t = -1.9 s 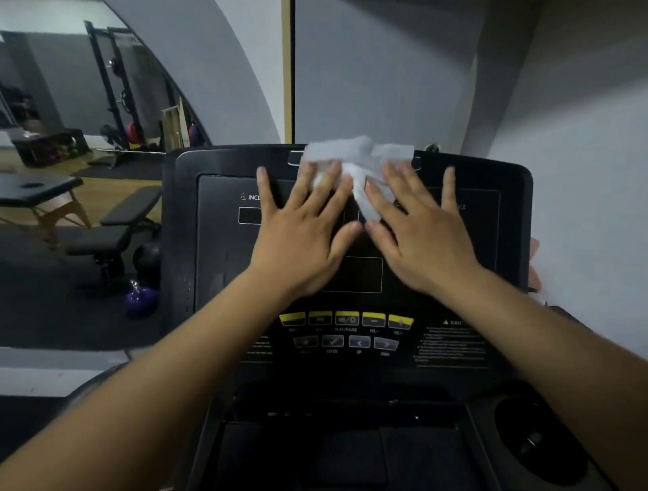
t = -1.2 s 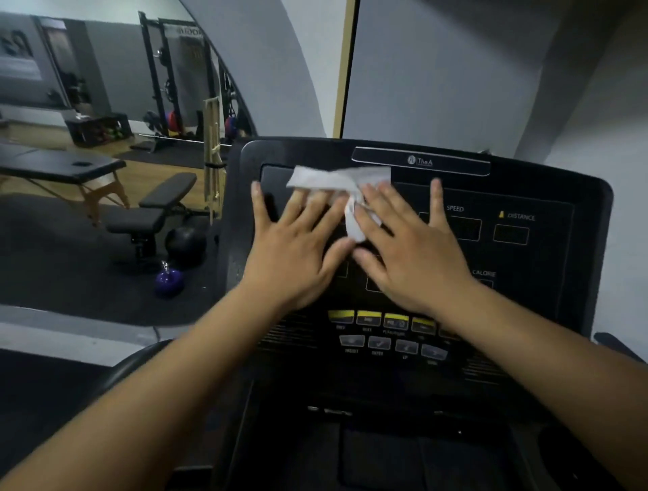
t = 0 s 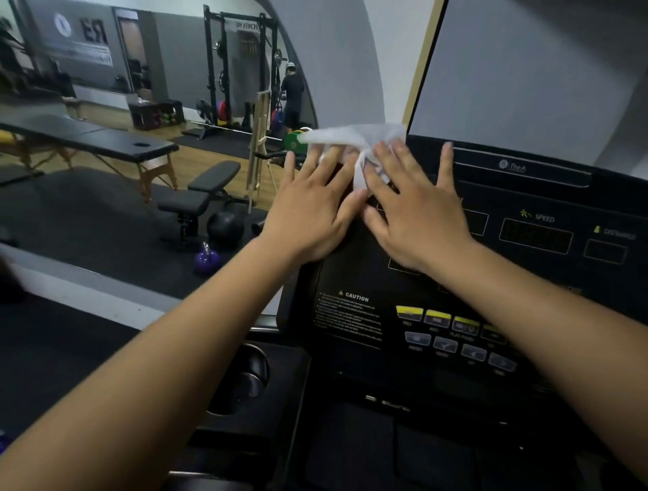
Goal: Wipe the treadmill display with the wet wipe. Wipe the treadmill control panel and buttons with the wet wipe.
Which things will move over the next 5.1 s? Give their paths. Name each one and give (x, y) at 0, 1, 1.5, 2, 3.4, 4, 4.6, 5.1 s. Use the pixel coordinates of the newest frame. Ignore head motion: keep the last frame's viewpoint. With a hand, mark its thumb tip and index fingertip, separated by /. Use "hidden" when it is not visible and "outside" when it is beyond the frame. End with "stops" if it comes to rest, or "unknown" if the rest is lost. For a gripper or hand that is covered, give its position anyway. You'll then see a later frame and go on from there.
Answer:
white wet wipe: (359, 142) (334, 176) (303, 365) (315, 378) (353, 427) (355, 430) (361, 452) (351, 427)
left hand: (357, 188)/(352, 150) (337, 212)/(338, 199) (288, 417)/(298, 395) (313, 369)/(303, 395) (349, 463)/(339, 420) (350, 473)/(353, 429) outside/(357, 459) (356, 475)/(339, 433)
right hand: (363, 203)/(366, 155) (344, 230)/(348, 190) (328, 414)/(325, 377) (285, 426)/(304, 416) (349, 481)/(346, 446) (353, 488)/(348, 452) outside/(355, 458) (348, 480)/(344, 440)

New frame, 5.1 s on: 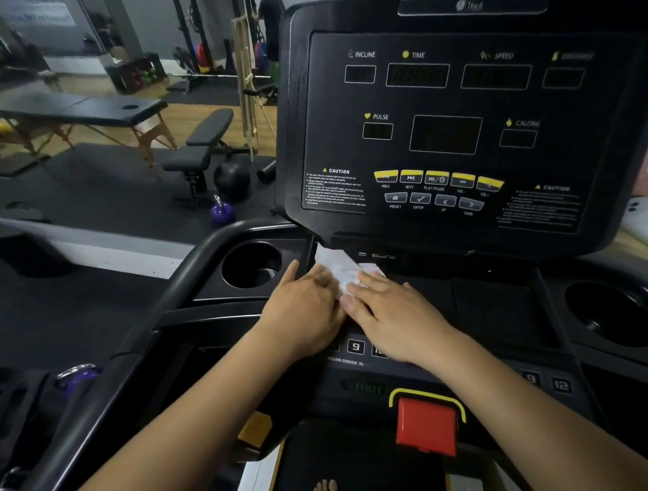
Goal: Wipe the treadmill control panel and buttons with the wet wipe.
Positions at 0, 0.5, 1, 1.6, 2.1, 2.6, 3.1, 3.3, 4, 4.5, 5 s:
white wet wipe: (345, 270) (344, 264) (347, 268) (343, 269) (354, 275) (354, 289) (354, 296) (356, 274) (326, 296) (419, 298) (422, 291)
left hand: (350, 296)/(340, 283) (351, 295)/(348, 277) (348, 285)/(341, 277) (343, 294)/(345, 269) (354, 299)/(349, 270) (354, 310)/(347, 292) (349, 317)/(343, 299) (351, 288)/(346, 273) (320, 321)/(316, 322) (430, 315)/(403, 285) (438, 311)/(413, 286)
right hand: (343, 297)/(343, 285) (344, 288)/(342, 277) (346, 286)/(353, 270) (338, 291)/(347, 266) (357, 292)/(361, 270) (360, 308)/(358, 285) (368, 312)/(362, 294) (352, 289)/(361, 275) (318, 316)/(318, 321) (442, 311)/(439, 299) (431, 311)/(426, 285)

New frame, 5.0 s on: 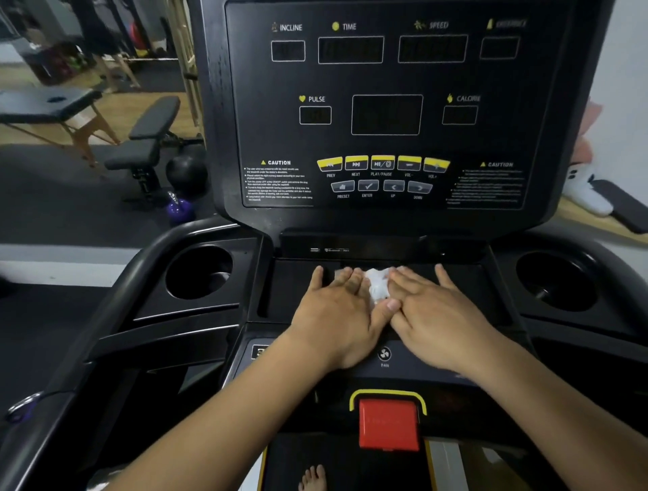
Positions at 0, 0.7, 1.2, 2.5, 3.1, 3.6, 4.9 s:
white wet wipe: (378, 282) (350, 274) (366, 272) (390, 276) (370, 274) (354, 271) (440, 293)
left hand: (393, 303)/(370, 277) (377, 306)/(351, 308) (383, 310)/(376, 293) (409, 294)/(399, 301) (427, 303)/(403, 274) (355, 306)/(355, 277) (421, 330)/(420, 305)
right hand: (387, 303)/(382, 275) (356, 305)/(345, 269) (379, 298)/(356, 274) (386, 310)/(382, 270) (395, 301)/(389, 276) (339, 300)/(346, 270) (439, 331)/(427, 294)

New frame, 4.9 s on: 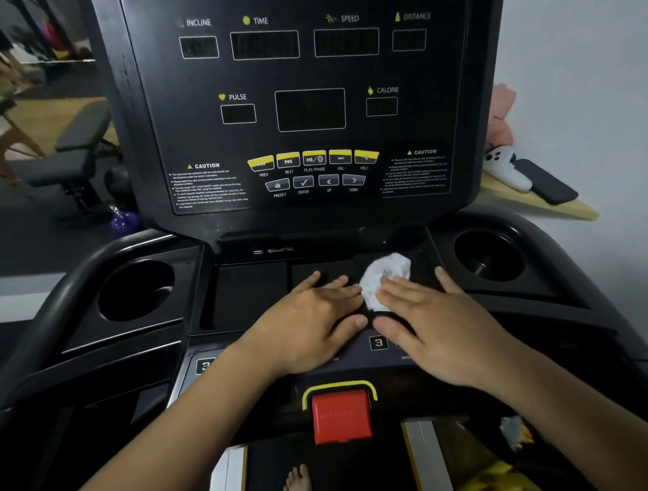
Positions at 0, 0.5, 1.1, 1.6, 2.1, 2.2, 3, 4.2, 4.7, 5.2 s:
white wet wipe: (381, 280) (402, 277) (377, 269) (386, 284) (372, 261) (376, 267) (378, 264) (425, 295) (423, 306) (376, 303)
left hand: (365, 319)/(366, 294) (366, 315)/(353, 258) (370, 318)/(356, 272) (371, 322)/(356, 276) (372, 322)/(357, 274) (371, 321)/(357, 274) (372, 320)/(356, 273) (412, 341)/(420, 313) (407, 328)/(405, 293) (365, 278)/(353, 274)
right hand: (379, 318)/(372, 283) (406, 296)/(390, 278) (367, 293)/(363, 270) (387, 318)/(370, 296) (362, 284)/(360, 255) (365, 300)/(360, 263) (367, 292)/(360, 259) (423, 380)/(410, 330) (445, 289)/(436, 294) (431, 254)/(412, 249)

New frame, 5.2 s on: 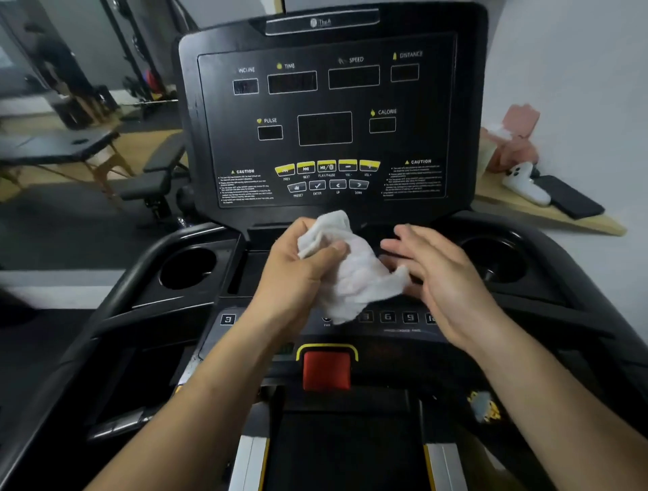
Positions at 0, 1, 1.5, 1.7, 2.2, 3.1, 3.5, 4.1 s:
white wet wipe: (350, 268) (325, 266) (314, 269) (313, 272) (289, 263) (256, 315) (253, 331) (247, 326)
left hand: (344, 250)/(332, 243) (296, 246)/(284, 251) (292, 264)/(296, 243) (291, 272)/(289, 222) (305, 274)/(319, 246) (234, 303)/(219, 292) (226, 329)/(251, 311) (233, 376)/(242, 328)
right hand: (397, 234)/(388, 233) (364, 250)/(361, 250) (341, 233)/(344, 230) (335, 262)/(339, 244) (290, 264)/(283, 225) (273, 291)/(264, 287) (245, 356)/(246, 312) (243, 392)/(250, 339)

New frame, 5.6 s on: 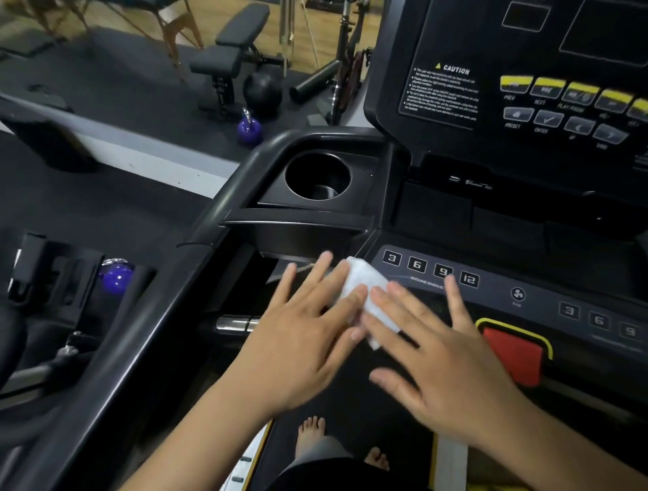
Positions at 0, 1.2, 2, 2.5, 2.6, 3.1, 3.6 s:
white wet wipe: (367, 292) (410, 295) (509, 270) (555, 306) (565, 296) (578, 314) outside
left hand: (359, 327)/(361, 287) (401, 343)/(410, 290) (519, 326)/(503, 263) (564, 378)/(538, 302) (568, 364)/(553, 290) (518, 375)/(569, 304) (613, 405)/outside
right hand: (369, 369)/(366, 313) (421, 375)/(418, 315) (509, 321)/(511, 280) (564, 354)/(560, 309) (564, 337)/(563, 295) (571, 361)/(581, 317) (642, 381)/(647, 341)

